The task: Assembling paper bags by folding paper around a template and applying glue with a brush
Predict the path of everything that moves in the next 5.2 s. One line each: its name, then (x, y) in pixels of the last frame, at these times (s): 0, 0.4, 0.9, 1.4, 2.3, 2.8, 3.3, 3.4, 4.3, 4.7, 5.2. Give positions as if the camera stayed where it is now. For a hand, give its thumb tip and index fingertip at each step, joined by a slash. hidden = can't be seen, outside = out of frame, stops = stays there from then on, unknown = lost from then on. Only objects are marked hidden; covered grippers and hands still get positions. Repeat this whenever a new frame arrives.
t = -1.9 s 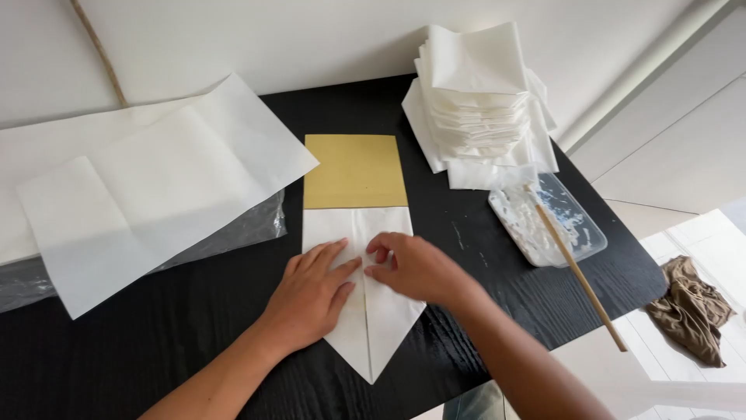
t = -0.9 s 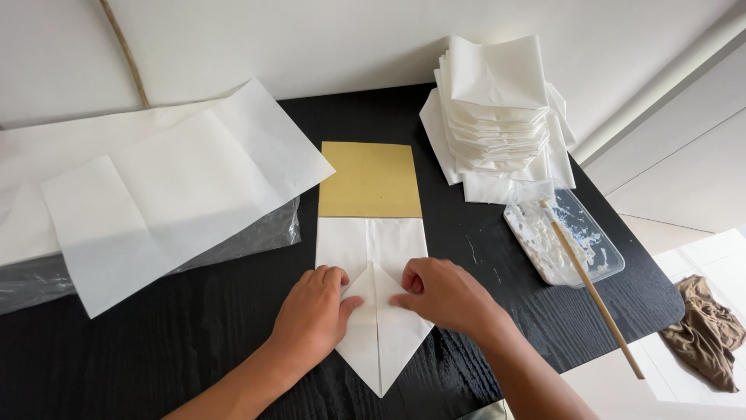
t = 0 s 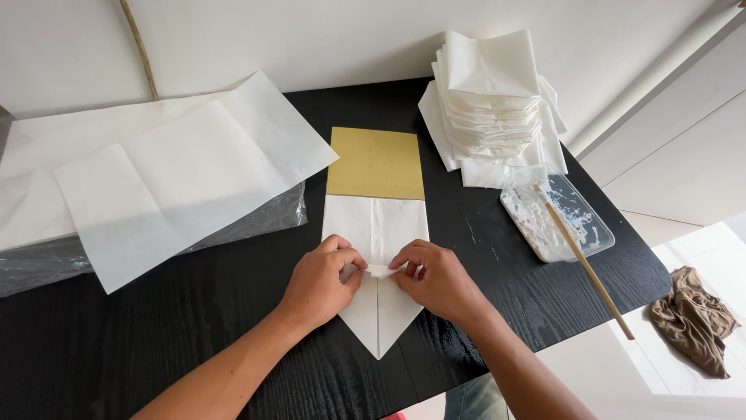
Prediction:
white folded paper bag: (377, 265) (376, 265) (377, 267) (377, 267) (392, 288) (389, 286) (394, 276) (395, 276) (399, 286) stops
wooden glue brush: (584, 262) (584, 262) (584, 262) (584, 262) (584, 262) (584, 262) (588, 263) (602, 264) (628, 294) (546, 317) (505, 325)
left hand: (359, 273)/(364, 272) (368, 279)/(362, 279) (355, 290)/(363, 277) (353, 298)/(366, 271) (373, 292)/(382, 282) (374, 292)/(365, 291) (378, 288)/(371, 284) (379, 287)/(371, 283) (386, 290)/(377, 283) (379, 283)/(392, 271) (369, 291)/(395, 267)
right hand: (399, 279)/(390, 271) (390, 285)/(392, 280) (376, 294)/(397, 284) (391, 296)/(389, 280) (438, 325)/(440, 300) (585, 291)/(622, 288) (605, 276)/(606, 259) (626, 269)/(618, 257) (701, 318)/(659, 307) (609, 327)/(579, 323) (555, 322)/(527, 321)

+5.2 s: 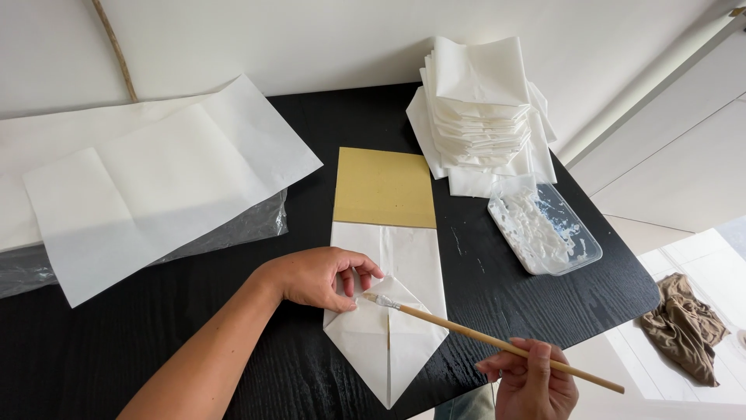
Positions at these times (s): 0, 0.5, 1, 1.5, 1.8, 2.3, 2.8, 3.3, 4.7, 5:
wooden glue brush: (493, 342) (500, 349) (502, 348) (508, 354) (501, 356) (510, 358) (522, 353) (533, 348) (520, 343) (516, 340)
left hand: (351, 308)/(380, 281) (352, 307)/(385, 269) (352, 309)/(386, 265) (351, 310)/(386, 264) (352, 309)/(386, 263) (357, 306)/(386, 260) (360, 305)/(387, 257) (361, 302)/(386, 257) (363, 300)/(386, 257) (366, 299)/(384, 240)
right hand: (544, 342)/(514, 340) (544, 348)/(513, 343) (537, 344)/(510, 343) (541, 351)/(513, 347) (533, 353)/(505, 351) (569, 373)/(536, 360) (562, 356)/(533, 345) (574, 353)/(540, 343) (565, 345)/(533, 338) (554, 342)/(525, 335)

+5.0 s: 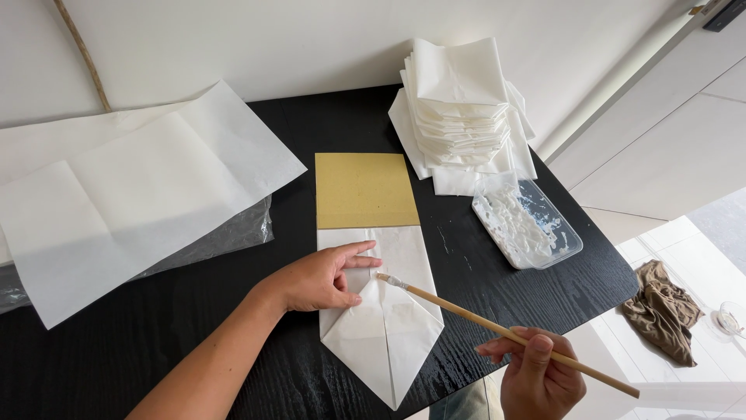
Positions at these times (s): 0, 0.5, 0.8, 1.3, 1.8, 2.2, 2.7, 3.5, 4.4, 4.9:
wooden glue brush: (507, 334) (509, 338) (511, 339) (523, 344) (528, 344) (531, 348) (535, 350) (531, 344) (536, 340) (523, 338)
left hand: (359, 302)/(374, 241) (358, 300)/(374, 243) (359, 301)/(374, 242) (361, 313)/(377, 249) (360, 316)/(379, 251) (361, 316)/(380, 252) (361, 317)/(380, 253) stops
right hand: (544, 334)/(516, 329) (543, 338)/(517, 330) (544, 339)/(517, 334) (559, 342)/(530, 336) (564, 344)/(536, 338) (570, 353)/(539, 344) (573, 353)/(543, 344) (569, 344)/(540, 338) (579, 345)/(546, 337) (562, 340)/(532, 334)

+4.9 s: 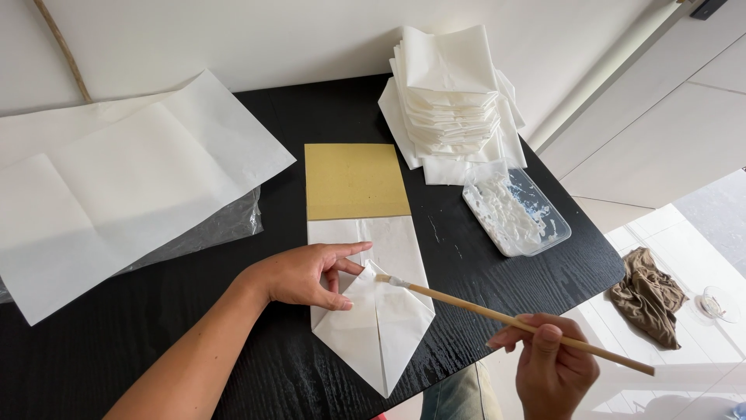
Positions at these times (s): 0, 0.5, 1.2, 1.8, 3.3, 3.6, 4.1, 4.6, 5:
wooden glue brush: (514, 323) (496, 310) (502, 312) (503, 313) (520, 312) (520, 315) (532, 314) (600, 289) (547, 261)
right hand: (551, 324)/(523, 319) (552, 306)/(515, 308) (553, 307)/(521, 311) (554, 307)/(520, 313) (569, 302)/(536, 311) (581, 313)/(545, 315) (579, 306)/(544, 317) (627, 301)/(609, 294) (561, 268)/(556, 258)

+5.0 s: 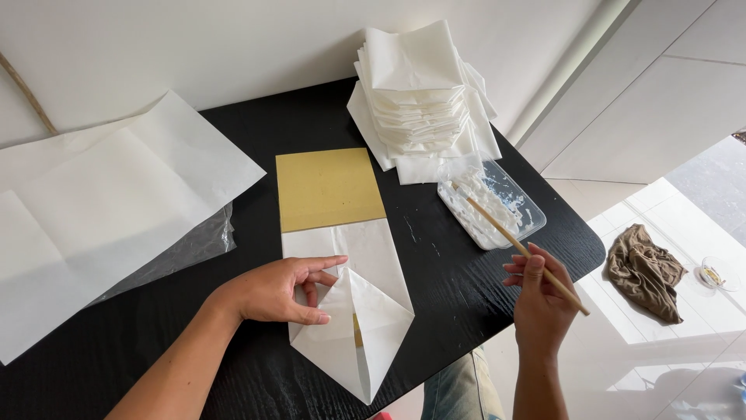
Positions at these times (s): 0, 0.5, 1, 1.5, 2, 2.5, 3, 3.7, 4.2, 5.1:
white folded paper bag: (350, 300) (351, 300) (348, 301) (348, 301) (346, 297) (345, 298) (346, 301) (347, 307) (348, 325) (350, 324)
yellow cardboard template: (329, 188) (329, 188) (329, 188) (329, 188) (329, 188) (329, 188) (329, 188) (329, 188) (332, 209) (332, 211)
left hand: (326, 323)/(347, 259) (331, 318)/(344, 257) (335, 317)/(333, 264) (340, 322)/(346, 274) (335, 334)/(361, 294) (345, 340)/(358, 300) (344, 361)/(357, 308) outside/(350, 329) (344, 405)/(347, 395) outside
right hand: (534, 256)/(530, 246) (479, 334)/(492, 344) (363, 312)/(361, 281) (355, 321)/(350, 302) (362, 351)/(347, 317) (357, 354)/(344, 321) (354, 365)/(343, 318) outside/(355, 372) (371, 419)/(363, 402) outside

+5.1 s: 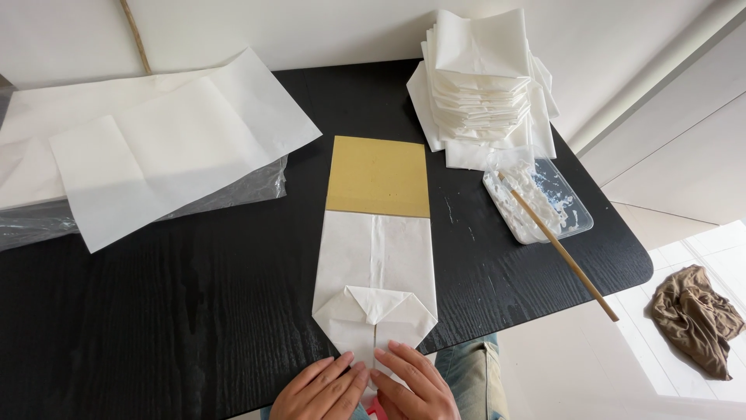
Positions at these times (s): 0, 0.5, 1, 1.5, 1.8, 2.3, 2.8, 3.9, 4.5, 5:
white folded paper bag: (377, 286) (376, 289) (378, 283) (383, 275) (382, 266) stops
yellow cardboard template: (379, 176) (379, 176) (383, 180) (398, 176) (394, 168) (390, 164) stops
left hand: (360, 396)/(366, 373) (367, 371)/(369, 369) (371, 331)/(374, 310) (349, 340)/(350, 329) (352, 324)/(342, 330) (357, 321)/(338, 330) (364, 320)/(345, 321) (345, 304)/(377, 309) (352, 330)/(373, 316) (362, 311)/(380, 302)
right hand: (376, 385)/(370, 375) (388, 370)/(389, 354) (391, 339)/(397, 333) (381, 313)/(408, 335) (380, 303)/(407, 323) (381, 311)/(407, 321) (390, 324)/(404, 333) (390, 310)/(409, 320) (409, 335)/(409, 336) (559, 293)/(588, 279)

